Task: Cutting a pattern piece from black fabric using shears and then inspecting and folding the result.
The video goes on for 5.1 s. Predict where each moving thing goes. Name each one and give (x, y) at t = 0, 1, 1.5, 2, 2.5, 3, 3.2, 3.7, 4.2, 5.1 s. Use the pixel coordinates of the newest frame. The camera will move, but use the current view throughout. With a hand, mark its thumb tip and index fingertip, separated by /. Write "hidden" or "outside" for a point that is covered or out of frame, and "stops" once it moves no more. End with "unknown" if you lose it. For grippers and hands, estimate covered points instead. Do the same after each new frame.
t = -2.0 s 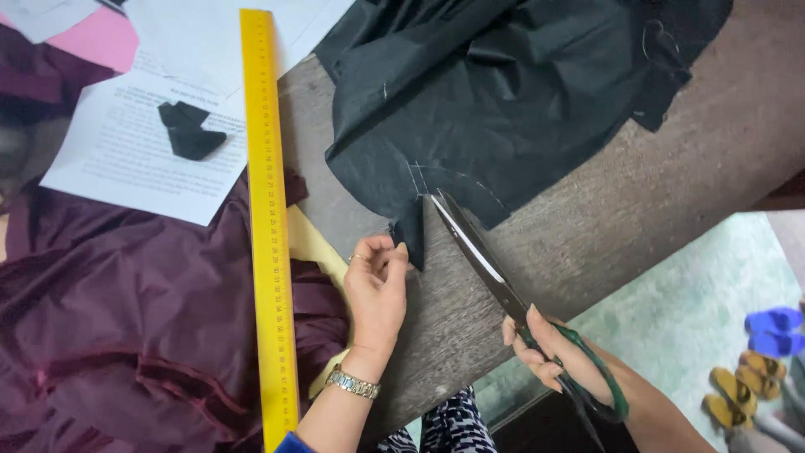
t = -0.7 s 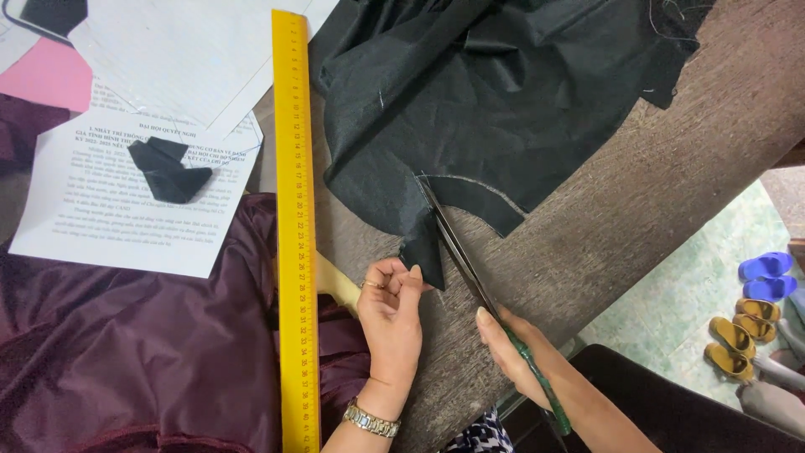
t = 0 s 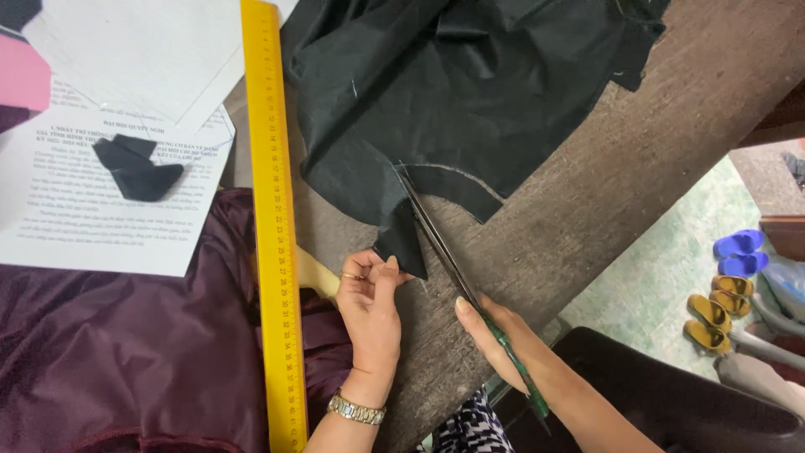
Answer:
green-handled shears: (475, 306) (474, 306) (475, 305) (474, 304) (475, 301) (477, 298) (477, 297) (520, 289) (611, 171) (629, 66)
left hand: (390, 261)/(383, 268) (392, 260)/(385, 269) (392, 260)/(386, 269) (393, 259)/(386, 268) (394, 259)/(386, 267) (396, 259)/(389, 266) (395, 259)/(388, 265) (409, 260)/(404, 266) (459, 185)/(428, 231) (451, 171)/(460, 163)
right hand: (453, 297)/(457, 286) (452, 298)/(458, 286) (455, 296)/(451, 324) (453, 296)/(475, 334) (451, 293)/(463, 331) (456, 291)/(452, 309) (453, 287)/(471, 308) (513, 290)/(546, 327) (630, 172)/(615, 176) (661, 95)/(650, 55)

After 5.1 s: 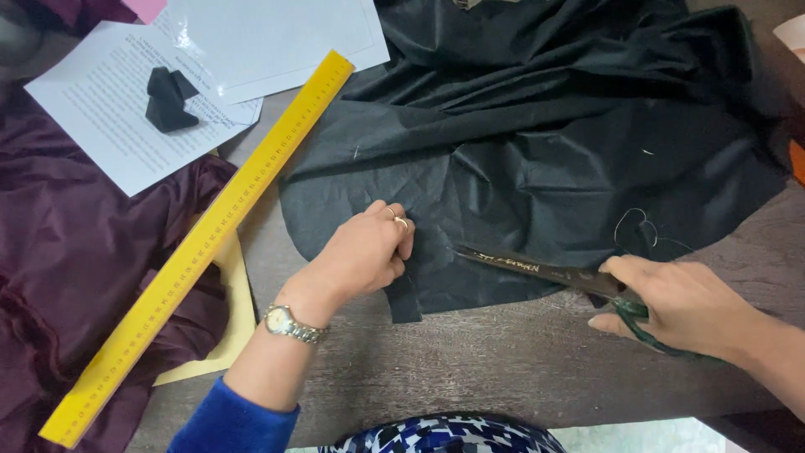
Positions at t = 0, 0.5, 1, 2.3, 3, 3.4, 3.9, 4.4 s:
green-handled shears: (591, 283) (592, 278) (582, 274) (568, 287) (516, 287) (519, 287) (472, 277) (471, 273)
pointed black fabric scrap: hidden hidden hidden (333, 286) (335, 336) (335, 326) (328, 318) (326, 316)
left hand: (387, 260)/(396, 259) (421, 277)/(411, 240) (411, 267)/(411, 267) (343, 319)/(352, 315) (319, 310)/(311, 330) (325, 263)/(321, 269) (316, 255)/(317, 260) (304, 275)/(288, 257)
right hand: (598, 326)/(614, 288) (597, 324)/(614, 282) (591, 325)/(599, 268) (564, 318)/(589, 295) (512, 311)/(533, 309) (521, 316)/(541, 308) (472, 305)/(495, 292) (467, 297)/(496, 291)

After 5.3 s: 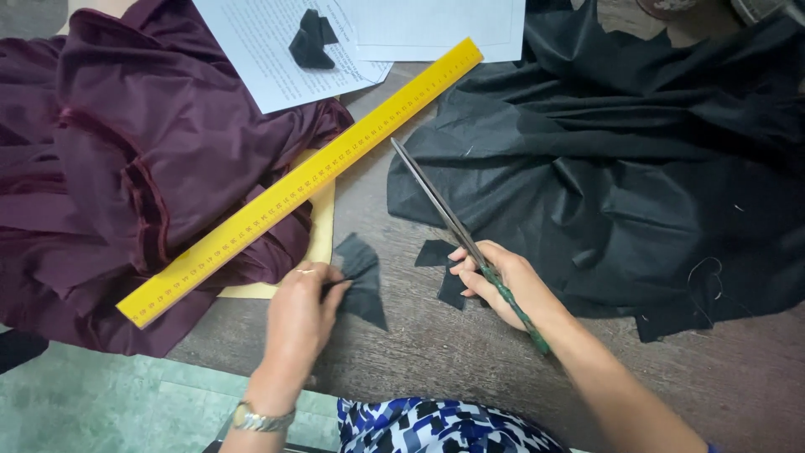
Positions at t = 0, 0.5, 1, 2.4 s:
green-handled shears: (478, 258) (658, 317) outside outside
pointed black fabric scrap: (358, 279) (404, 311) (456, 290) outside
left hand: (349, 289)/(342, 287) (394, 300)/(384, 296) (437, 280)/(429, 275) (749, 171)/(751, 142)
right hand: (461, 276)/(463, 279) (627, 317)/(644, 337) (779, 394)/(783, 418) outside

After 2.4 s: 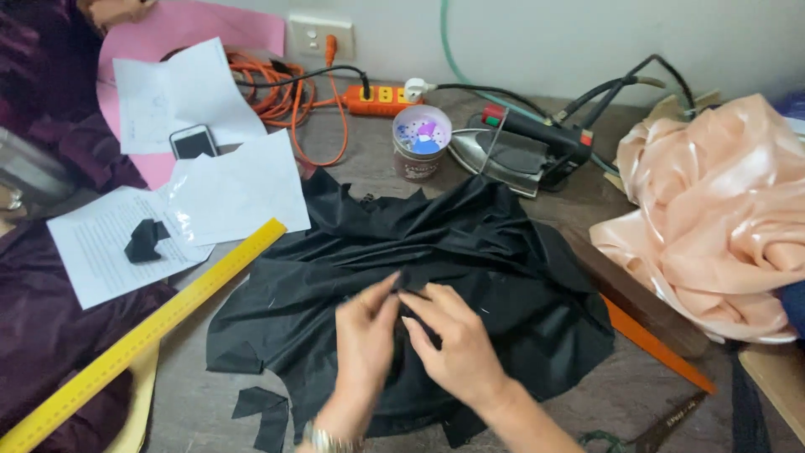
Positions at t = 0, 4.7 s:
pointed black fabric scrap: (405, 289) (409, 117)
left hand: (400, 298)/(405, 276) (211, 380)/(200, 415)
right hand: (415, 318)/(402, 291) (414, 129)/(416, 123)

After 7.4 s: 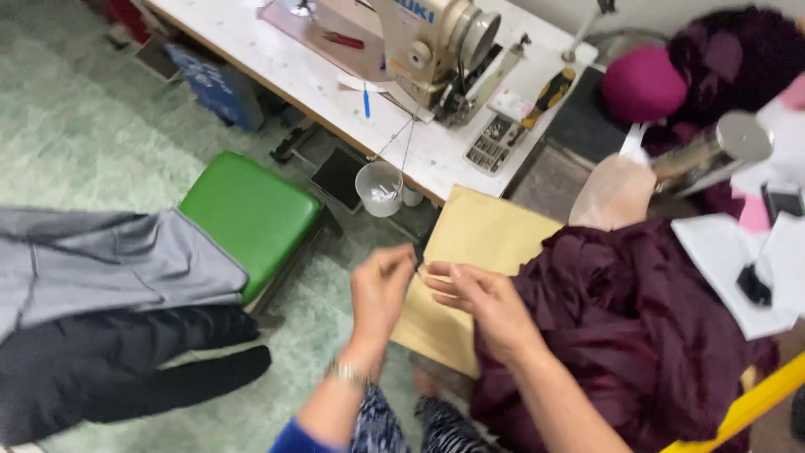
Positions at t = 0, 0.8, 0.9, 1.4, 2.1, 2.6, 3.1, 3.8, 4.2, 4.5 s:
curved black fabric pattern piece: outside outside outside outside outside (723, 268) hidden hidden hidden hidden
left hand: (411, 256)/(409, 241) (377, 172)/(379, 170) (388, 167)/(378, 171) (657, 364)/(641, 378) outside (700, 250)/(672, 243) outside outside outside outside
right hand: (453, 269)/(433, 269) (589, 348)/(560, 343) (619, 379)/(587, 370) outside outside outside outside outside outside outside

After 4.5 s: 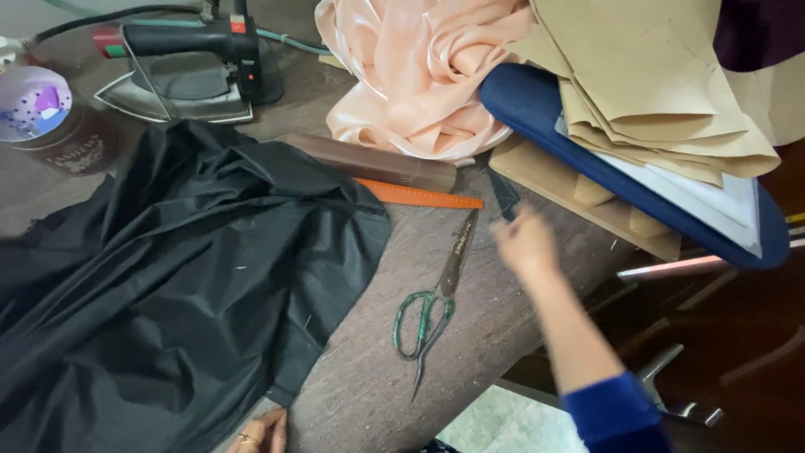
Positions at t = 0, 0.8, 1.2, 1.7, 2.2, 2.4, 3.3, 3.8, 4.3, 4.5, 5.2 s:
green-handled shears: (443, 296) (475, 266) (475, 247) (420, 258) stops
large black fabric: (189, 296) (189, 296) (182, 303) (215, 334) (245, 330) (248, 324) (239, 328) (241, 322) (266, 407) (265, 403) (249, 392)
left hand: (281, 409)/(284, 416) (272, 411)/(275, 403) (166, 295)/(155, 284) (262, 434)/(262, 438) (1, 426)/outside outside outside (7, 339)/(28, 313) outside (229, 333)/(206, 278) (177, 273)/(158, 266)
right hand: (497, 225)/(515, 217) (473, 243)/(493, 234) (471, 224)/(492, 213) (332, 197)/(345, 208) (262, 210)/(283, 184) (291, 215)/(302, 194) (376, 233)/(376, 234) (395, 227)/(394, 216) (410, 296)/(386, 297) (392, 282)/(374, 274) (212, 267)/(183, 247)

